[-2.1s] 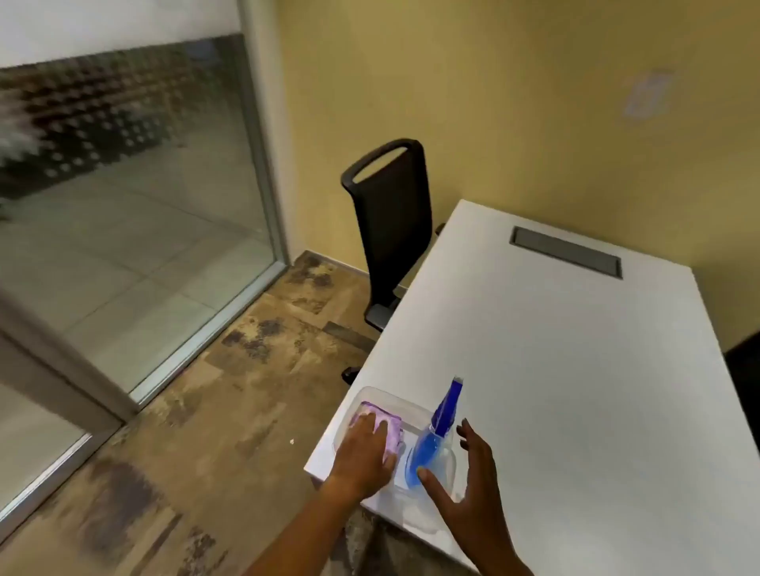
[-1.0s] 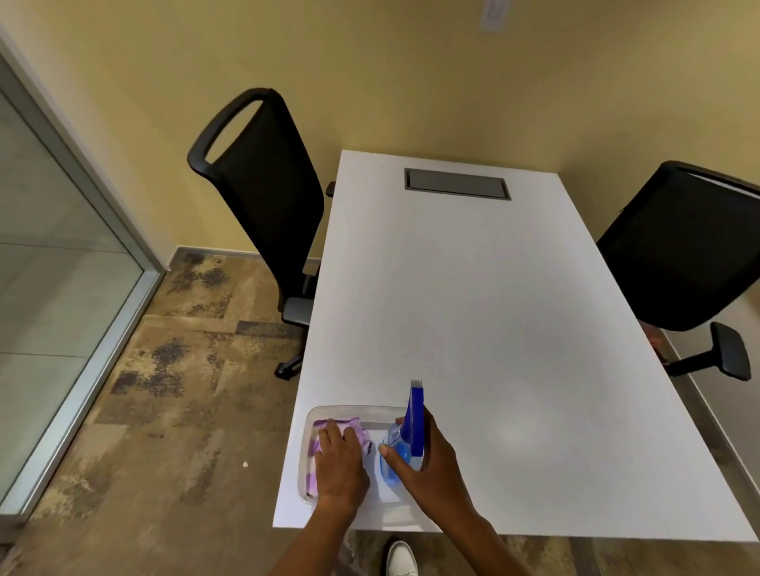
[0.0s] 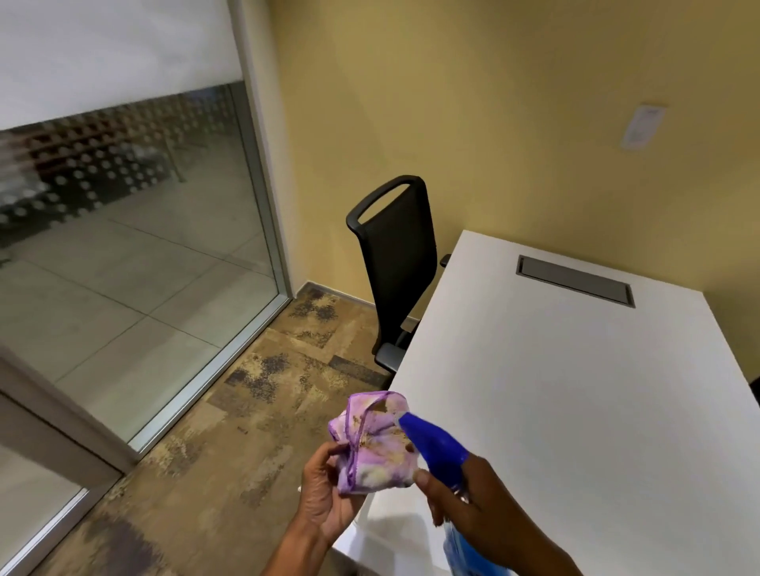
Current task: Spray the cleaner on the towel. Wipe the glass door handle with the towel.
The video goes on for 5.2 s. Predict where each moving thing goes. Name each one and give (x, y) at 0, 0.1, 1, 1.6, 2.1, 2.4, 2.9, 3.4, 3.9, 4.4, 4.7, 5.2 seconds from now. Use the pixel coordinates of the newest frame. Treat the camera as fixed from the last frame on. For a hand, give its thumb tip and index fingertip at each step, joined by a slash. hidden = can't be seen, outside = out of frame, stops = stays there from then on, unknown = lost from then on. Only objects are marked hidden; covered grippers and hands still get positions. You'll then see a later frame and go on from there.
purple patterned towel: (374, 443) (371, 439) (390, 454) (410, 459) (415, 462) (406, 464) (395, 483) (386, 489) (398, 488) (400, 508) (396, 550) (258, 532)
blue spray bottle: (455, 493) (447, 494) (472, 517) (492, 525) (556, 517) (526, 495) (470, 499) (467, 493) (470, 496) (473, 503) stops
left hand: (360, 443)/(377, 432) (358, 445)/(374, 426) (376, 449)/(391, 429) (392, 450)/(414, 433) (394, 452)/(415, 434) (385, 451)/(399, 430) (374, 478)/(394, 449) (366, 482)/(380, 454) (379, 485)/(391, 455) (378, 489)/(396, 470) (360, 485)/(403, 495) (178, 508)/(247, 504)
right hand: (416, 475)/(417, 447) (411, 489)/(420, 466) (440, 517)/(451, 480) (454, 512)/(458, 494) (524, 485)/(515, 476) (506, 459)/(501, 446) (452, 480)/(454, 470) (450, 474)/(462, 456) (447, 480)/(470, 454) (520, 524)/(541, 459) (441, 523)/(428, 463) (276, 550)/(271, 517)

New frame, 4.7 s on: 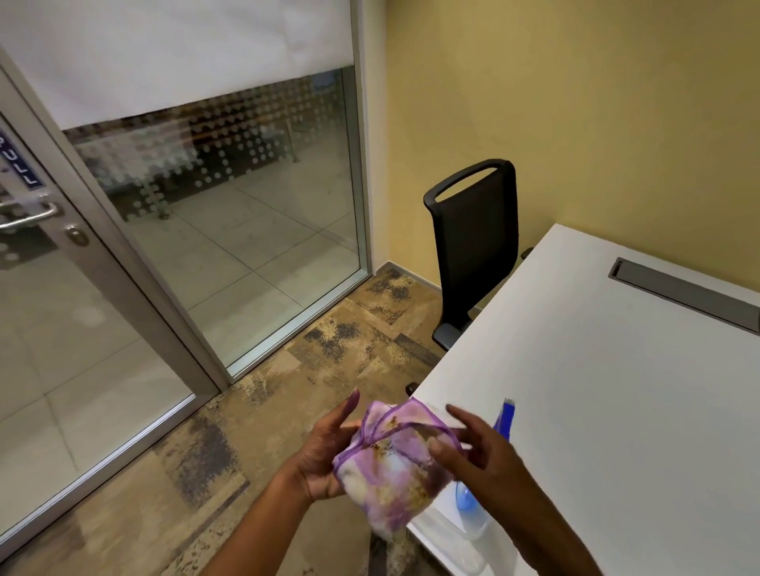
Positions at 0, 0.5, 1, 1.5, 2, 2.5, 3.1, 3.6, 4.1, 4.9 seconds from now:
purple patterned towel: (394, 463) (294, 423) (144, 390) (92, 316) (67, 184) outside outside outside outside outside
left hand: (374, 402)/(415, 432) (241, 385)/(292, 407) (112, 390)/(148, 381) (64, 307)/(89, 303) outside outside outside outside stops
right hand: (432, 446)/(439, 405) (303, 437)/(306, 417) (135, 411)/(144, 385) (81, 326)/(87, 312) (64, 188)/(73, 183) outside outside outside outside outside

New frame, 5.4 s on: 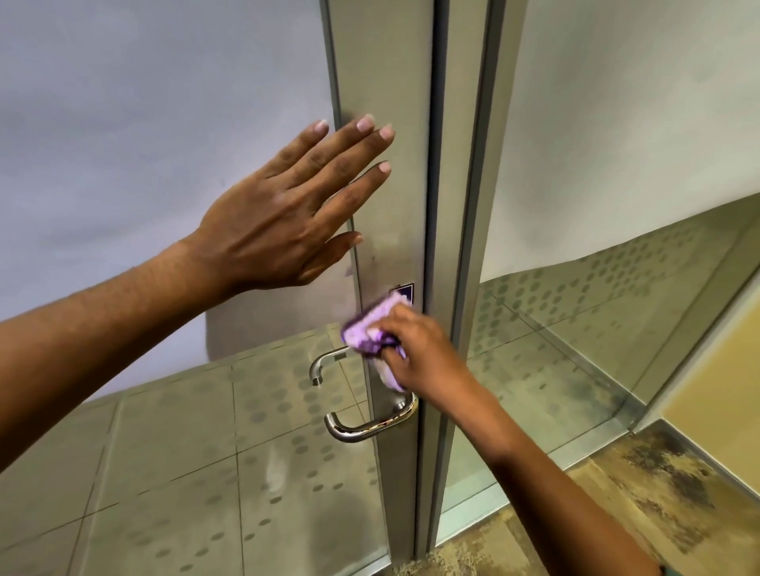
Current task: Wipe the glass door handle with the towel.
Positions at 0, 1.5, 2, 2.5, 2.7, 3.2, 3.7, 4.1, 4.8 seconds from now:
purple patterned towel: (373, 330) (394, 351) (392, 341) (391, 334) (392, 359) (389, 306) (394, 361) (452, 397) (399, 408)
right hand: (379, 343)/(367, 328) (368, 390)/(382, 348) (406, 349)/(400, 334) (396, 352)/(397, 325) (397, 377)/(396, 355) (401, 321)/(398, 288) (407, 365)/(402, 351) (456, 391)/(446, 370) (401, 386)/(400, 393)

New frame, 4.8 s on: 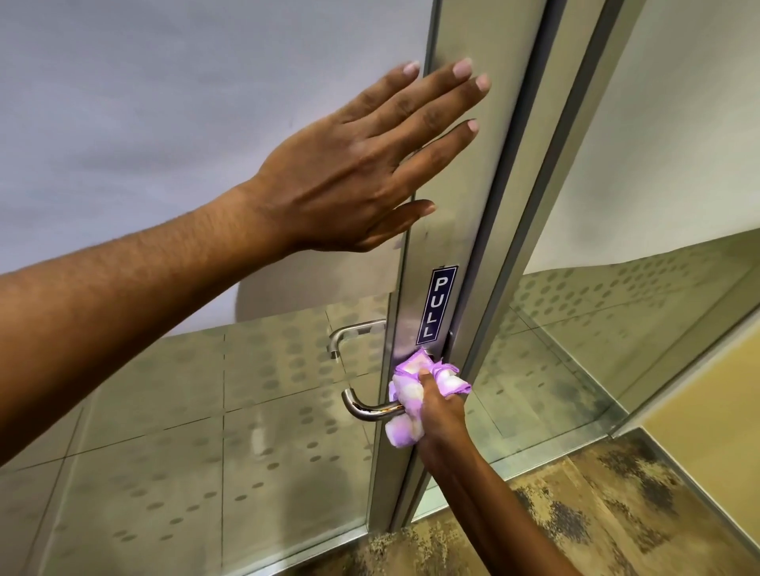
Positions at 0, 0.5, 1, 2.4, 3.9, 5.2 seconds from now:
purple patterned towel: (418, 392) (411, 393) (374, 403) (422, 374) (430, 391) (445, 399)
left hand: (437, 186)/(464, 97) (442, 197)/(472, 99) (441, 202)/(476, 95) (437, 199)/(470, 99) (436, 193)/(464, 98) (428, 194)/(461, 98)
right hand: (422, 370)/(420, 376) (423, 378)/(428, 386) (386, 393)/(386, 400) (420, 379)/(430, 350) (425, 398)/(414, 395) (443, 405)/(443, 394)

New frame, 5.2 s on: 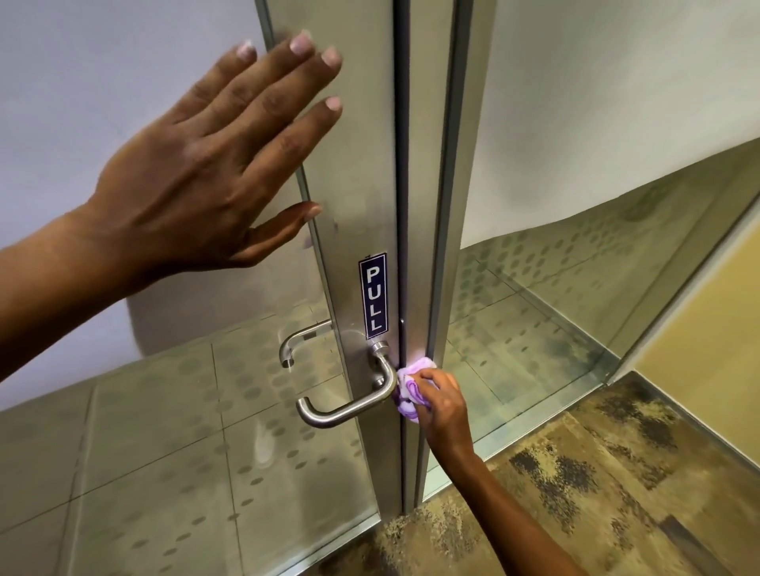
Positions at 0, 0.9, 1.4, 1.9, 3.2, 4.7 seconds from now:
purple patterned towel: (413, 387) (431, 384) (391, 380) (341, 411) (361, 304) (359, 283)
left hand: (313, 184)/(317, 69) (313, 183)/(318, 68) (315, 185)/(318, 66) (318, 188)/(320, 67) (319, 188)/(324, 70) (278, 270)/(280, 167)
right hand: (412, 393)/(411, 382) (433, 377)/(430, 385) (402, 363)/(388, 360) (349, 396)/(350, 395) (357, 320)/(370, 281) (368, 305)/(364, 267)

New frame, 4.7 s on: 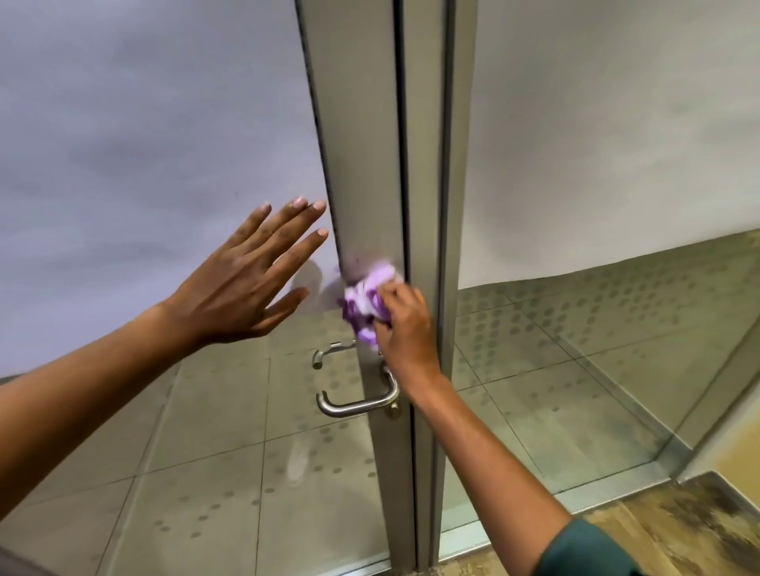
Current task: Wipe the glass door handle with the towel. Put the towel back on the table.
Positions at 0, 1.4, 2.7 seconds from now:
purple patterned towel: (368, 303) outside hidden
left hand: (306, 281)/(317, 220) outside unknown
right hand: (373, 320)/(372, 292) outside unknown

